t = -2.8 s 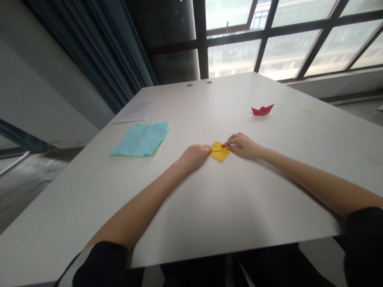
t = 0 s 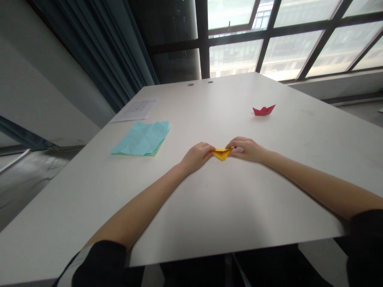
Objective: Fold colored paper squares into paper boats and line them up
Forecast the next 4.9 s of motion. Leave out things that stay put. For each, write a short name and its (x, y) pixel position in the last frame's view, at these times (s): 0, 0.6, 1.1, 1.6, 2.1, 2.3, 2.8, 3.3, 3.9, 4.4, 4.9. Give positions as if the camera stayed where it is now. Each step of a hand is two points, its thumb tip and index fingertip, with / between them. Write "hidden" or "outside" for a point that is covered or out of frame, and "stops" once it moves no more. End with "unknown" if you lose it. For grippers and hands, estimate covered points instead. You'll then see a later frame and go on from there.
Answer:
yellow folded paper boat: (221, 154) (223, 153) (223, 154) (220, 153) (222, 146) (221, 143) (219, 144) (221, 148) (220, 149) stops
left hand: (214, 154)/(215, 152) (216, 156)/(219, 158) (217, 159)/(219, 157) (213, 160)/(214, 160) (217, 154)/(216, 155) (221, 151)/(219, 153) (222, 149)/(218, 148) (216, 150)/(215, 143) (214, 150)/(216, 145) (215, 152)/(219, 151) (218, 157)/(220, 154)
right hand: (230, 155)/(226, 151) (230, 155)/(226, 155) (232, 155)/(225, 154) (226, 153)/(224, 150) (224, 152)/(227, 149) (222, 152)/(226, 149) (221, 155)/(221, 150) (225, 150)/(222, 141) (224, 148)/(222, 144) (227, 153)/(222, 151) (228, 154)/(224, 155)

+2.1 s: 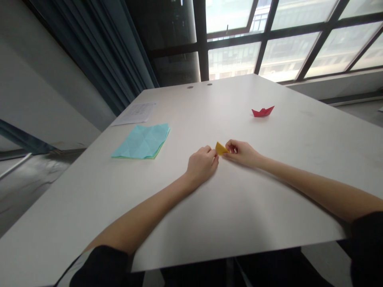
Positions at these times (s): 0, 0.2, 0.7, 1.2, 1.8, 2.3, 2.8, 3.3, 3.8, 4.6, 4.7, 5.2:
yellow folded paper boat: (221, 149) (220, 147) (218, 147) (220, 151) (219, 153) (219, 157) (220, 155) stops
left hand: (217, 157)/(216, 158) (221, 155)/(219, 156) (221, 153)/(217, 152) (216, 153)/(214, 146) (213, 154)/(215, 149) (214, 156)/(219, 155) (217, 161)/(220, 157) (218, 164)/(221, 162) (215, 156)/(216, 147) (217, 146)/(217, 145) (217, 146)/(217, 145) (219, 148)/(220, 147)
right hand: (224, 155)/(226, 152) (222, 155)/(226, 152) (220, 158)/(220, 153) (224, 153)/(221, 144) (224, 151)/(221, 147) (227, 156)/(222, 154) (228, 158)/(223, 158) (224, 154)/(222, 150) (224, 154)/(221, 151) (223, 147)/(224, 146) stops

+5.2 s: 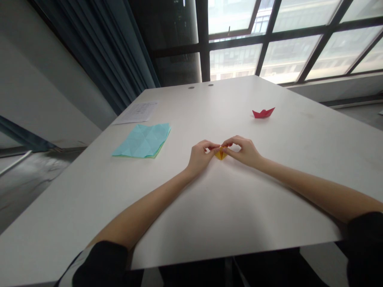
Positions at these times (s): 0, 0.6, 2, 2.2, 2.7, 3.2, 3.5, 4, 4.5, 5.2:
yellow folded paper boat: (221, 153) (222, 150) (217, 148) (220, 155) (222, 155) (223, 156) (221, 155) (222, 150) (219, 143) (224, 149)
left hand: (220, 148)/(220, 148) (215, 144)/(216, 143) (221, 149)/(215, 143) (225, 154)/(220, 148) (227, 154)/(223, 155) (226, 154)/(223, 156) (222, 150)/(221, 154) (217, 145)/(217, 152) (211, 140)/(212, 146) (214, 144)/(212, 138)
right hand: (224, 149)/(223, 149) (226, 151)/(226, 152) (225, 144)/(227, 144) (224, 144)/(225, 143) (223, 144)/(224, 144) (225, 145)/(227, 139) (225, 145)/(226, 140) (227, 143)/(228, 140) (226, 144)/(225, 138) (230, 148)/(224, 148)

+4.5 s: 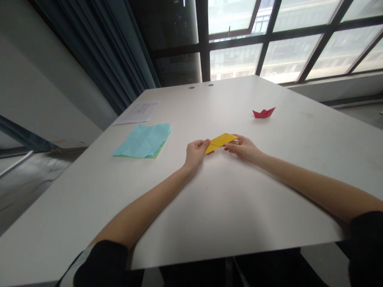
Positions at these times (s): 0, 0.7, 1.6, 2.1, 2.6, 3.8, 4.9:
yellow folded paper boat: (220, 142) (224, 148) (225, 151) (225, 152) (225, 152) (238, 137) (267, 118)
left hand: (212, 139)/(213, 145) (215, 143)/(213, 138) (215, 150)/(218, 150) (220, 150)/(218, 150) (223, 155)/(221, 148) (225, 159)/(216, 143) (224, 157)/(216, 144)
right hand: (226, 143)/(225, 137) (230, 148)/(224, 147) (229, 153)/(224, 150) (228, 155)/(222, 150) (227, 153)/(224, 151) (242, 133)/(239, 134) (273, 114)/(271, 113)

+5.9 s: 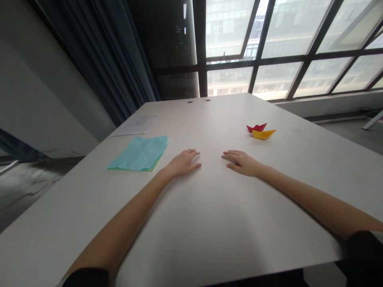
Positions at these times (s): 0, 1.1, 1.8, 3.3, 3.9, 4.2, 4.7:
light blue paper square: (140, 153) hidden (222, 159) (218, 164) (217, 158) (217, 163) (216, 168)
right hand: (228, 166)/(221, 158) (227, 165)/(221, 158) (244, 141)/(238, 141) (235, 157)/(233, 156) (235, 152)/(236, 138) (229, 155)/(227, 153) (223, 172)/(216, 161)

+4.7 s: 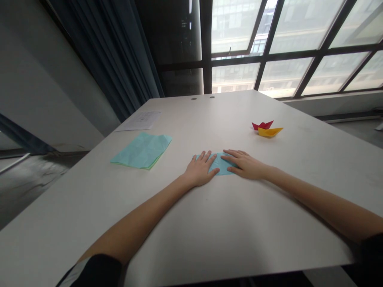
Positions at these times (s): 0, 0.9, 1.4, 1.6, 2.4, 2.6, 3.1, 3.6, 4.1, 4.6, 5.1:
light blue paper square: (222, 164) (220, 163) (219, 161) (219, 161) (226, 164) (225, 162) (224, 155) (223, 154) (222, 155) (224, 164) (223, 164)
right hand: (229, 168)/(222, 157) (233, 176)/(224, 157) (233, 168)/(228, 168) (233, 164)/(229, 165) (242, 145)/(242, 142) (241, 153)/(240, 142) (240, 151)/(240, 150) (241, 151)/(241, 150) (241, 152)/(242, 152) (248, 152)/(239, 155) (229, 168)/(223, 159)

